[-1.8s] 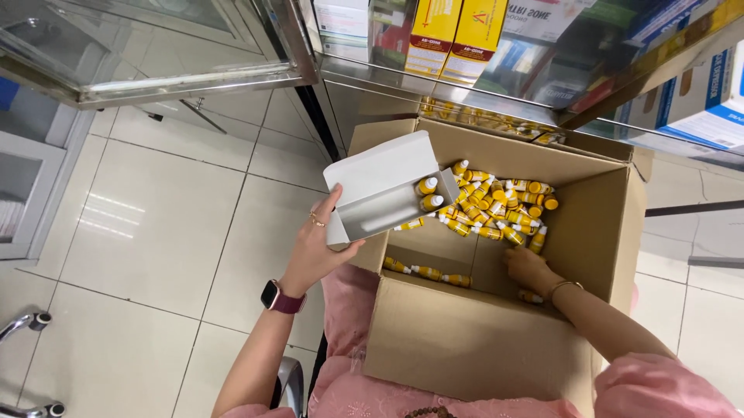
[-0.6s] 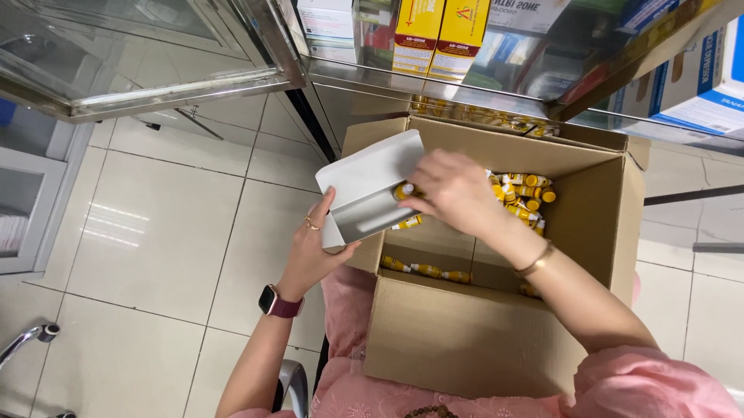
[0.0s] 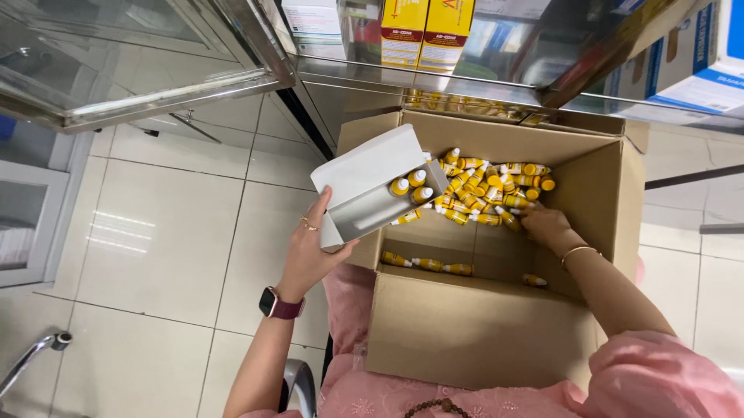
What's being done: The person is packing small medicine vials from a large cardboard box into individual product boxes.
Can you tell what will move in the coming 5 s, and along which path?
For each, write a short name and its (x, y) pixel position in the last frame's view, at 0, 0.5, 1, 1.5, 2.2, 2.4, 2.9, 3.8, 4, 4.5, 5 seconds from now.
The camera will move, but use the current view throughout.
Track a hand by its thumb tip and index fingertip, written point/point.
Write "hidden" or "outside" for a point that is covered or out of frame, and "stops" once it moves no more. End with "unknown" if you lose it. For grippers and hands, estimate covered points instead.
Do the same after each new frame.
yellow vial with white cap: hidden (519, 239) (427, 202) (416, 202) (403, 201) (404, 202) (404, 203) hidden hidden (405, 202) (404, 202)
yellow vial with white cap: hidden hidden hidden hidden hidden (476, 223) (460, 232) (385, 215) stops
yellow vial with white cap: hidden hidden hidden hidden hidden hidden hidden hidden hidden (492, 216) (478, 241)
right hand: (527, 234)/(520, 217) (517, 244)/(525, 231) (438, 215)/(427, 195) (416, 207)/(407, 203) (490, 227)/(493, 213) (481, 231)/(487, 223) (460, 248)/(453, 233) (398, 213)/(398, 211) (408, 198)/(417, 192) (487, 218)/(498, 214) (479, 233)/(476, 229)

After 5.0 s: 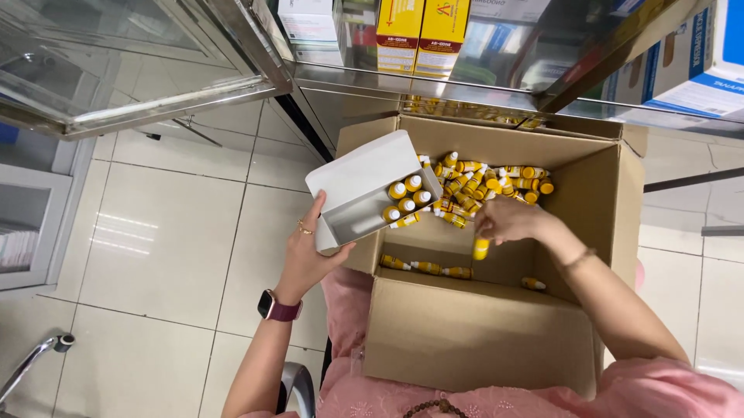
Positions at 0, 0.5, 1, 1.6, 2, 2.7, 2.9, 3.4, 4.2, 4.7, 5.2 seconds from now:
yellow vial with white cap: (481, 244) (385, 203) stops
yellow vial with white cap: hidden hidden hidden hidden (500, 238) (373, 222) stops
yellow vial with white cap: hidden hidden hidden hidden hidden hidden hidden (472, 186) (489, 198) (365, 210) (366, 206)
right hand: (482, 236)/(479, 232) (389, 208)/(391, 201) (393, 200)/(405, 191) (513, 224)/(514, 224) (496, 231)/(498, 231) (389, 220)/(388, 218) (386, 223)/(388, 216) (466, 194)/(475, 193) (495, 207)/(475, 184) (366, 219)/(366, 211) (390, 193)/(391, 185)

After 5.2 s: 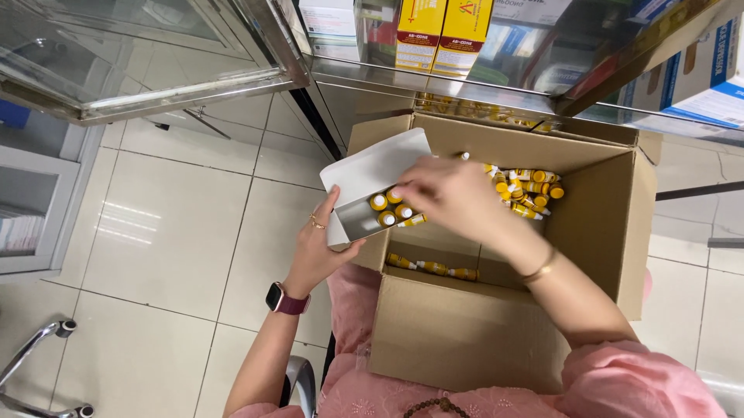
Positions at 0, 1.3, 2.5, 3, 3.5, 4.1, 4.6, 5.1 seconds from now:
yellow vial with white cap: hidden (426, 250) (367, 226) (368, 225) hidden hidden (368, 224) (369, 226)
yellow vial with white cap: hidden hidden (470, 201) (477, 224) (385, 213) (358, 212) stops
yellow vial with white cap: hidden hidden hidden hidden hidden hidden (453, 240) (459, 255)
right hand: (405, 190)/(406, 182) (435, 253)/(426, 244) (467, 200)/(471, 198) (464, 228)/(471, 221) (402, 217)/(391, 200) (374, 216)/(369, 208) (447, 233)/(456, 229) (449, 248)/(452, 245)

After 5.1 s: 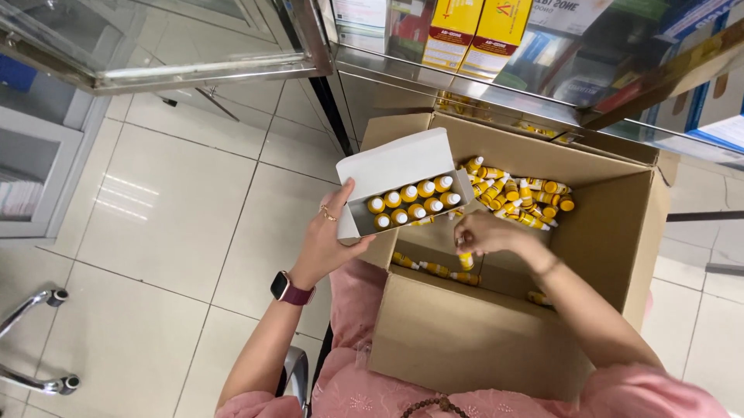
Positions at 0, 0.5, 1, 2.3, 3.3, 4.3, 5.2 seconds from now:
yellow vial with white cap: (465, 257) (371, 220) (366, 225) (370, 226) (361, 221) hidden hidden
yellow vial with white cap: hidden hidden hidden (380, 209) (356, 206) hidden hidden
left hand: (373, 237)/(349, 179) (376, 238)/(354, 181) (373, 236)/(352, 180) (376, 237)/(354, 180) (351, 236)/(313, 171) (357, 223)/(368, 201) (369, 231)/(373, 208)
right hand: (456, 249)/(459, 246) (374, 227)/(377, 218) (482, 192)/(475, 198) (392, 215)/(385, 200) (469, 165)/(461, 145) (454, 180)/(443, 177) (439, 203)/(434, 176)

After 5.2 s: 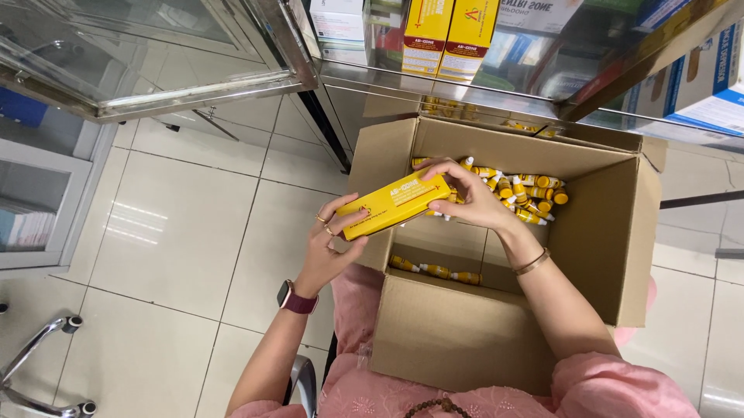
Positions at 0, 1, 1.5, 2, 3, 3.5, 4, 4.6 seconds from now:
yellow product box with white interior: (394, 204) (397, 171) outside outside outside (433, 21) stops
yellow product box with white interior: hidden hidden hidden hidden outside (406, 225) (397, 217) (392, 221)
left hand: (364, 237)/(366, 214) (376, 211)/(361, 183) (432, 7)/outside (448, 13)/outside (506, 104)/(497, 87) (368, 252)/(366, 249) (379, 234)/(357, 225) (371, 221)/(350, 218)
right hand: (430, 205)/(424, 179) (478, 186)/(465, 183) (464, 203)/(454, 203) (461, 207)/(453, 207) (477, 200)/(468, 199) (430, 239)/(446, 186) (439, 209)/(440, 189) (447, 215)/(455, 210)

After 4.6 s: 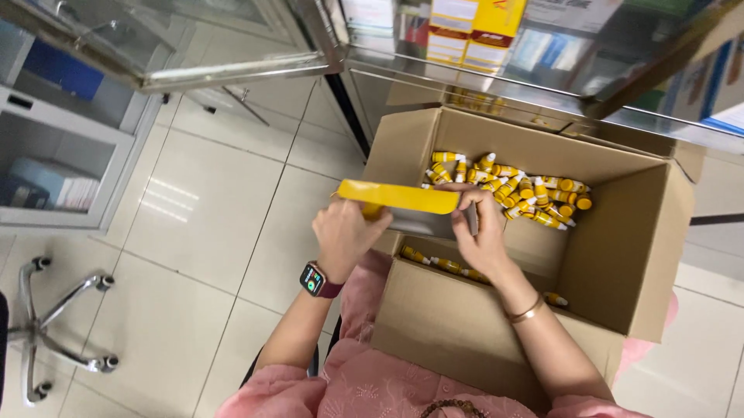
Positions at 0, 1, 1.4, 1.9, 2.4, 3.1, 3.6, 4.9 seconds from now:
yellow product box with white interior: (402, 209) (410, 194) (393, 189) (400, 196) (405, 191) stops
yellow vial with white cap: hidden hidden hidden hidden (423, 245) (366, 209) stops
yellow vial with white cap: hidden hidden hidden hidden hidden hidden (476, 218) (373, 222)
left hand: (381, 208)/(362, 205) (383, 254)/(363, 177) (379, 238)/(349, 175) (378, 240)/(360, 181) (382, 236)/(362, 177) stops
right hand: (458, 207)/(466, 202) (476, 185)/(454, 164) (484, 177)/(475, 172) (457, 221)/(457, 216) (441, 241)/(433, 229) (440, 246)/(438, 255) (473, 229)/(487, 225) (415, 239)/(408, 234)

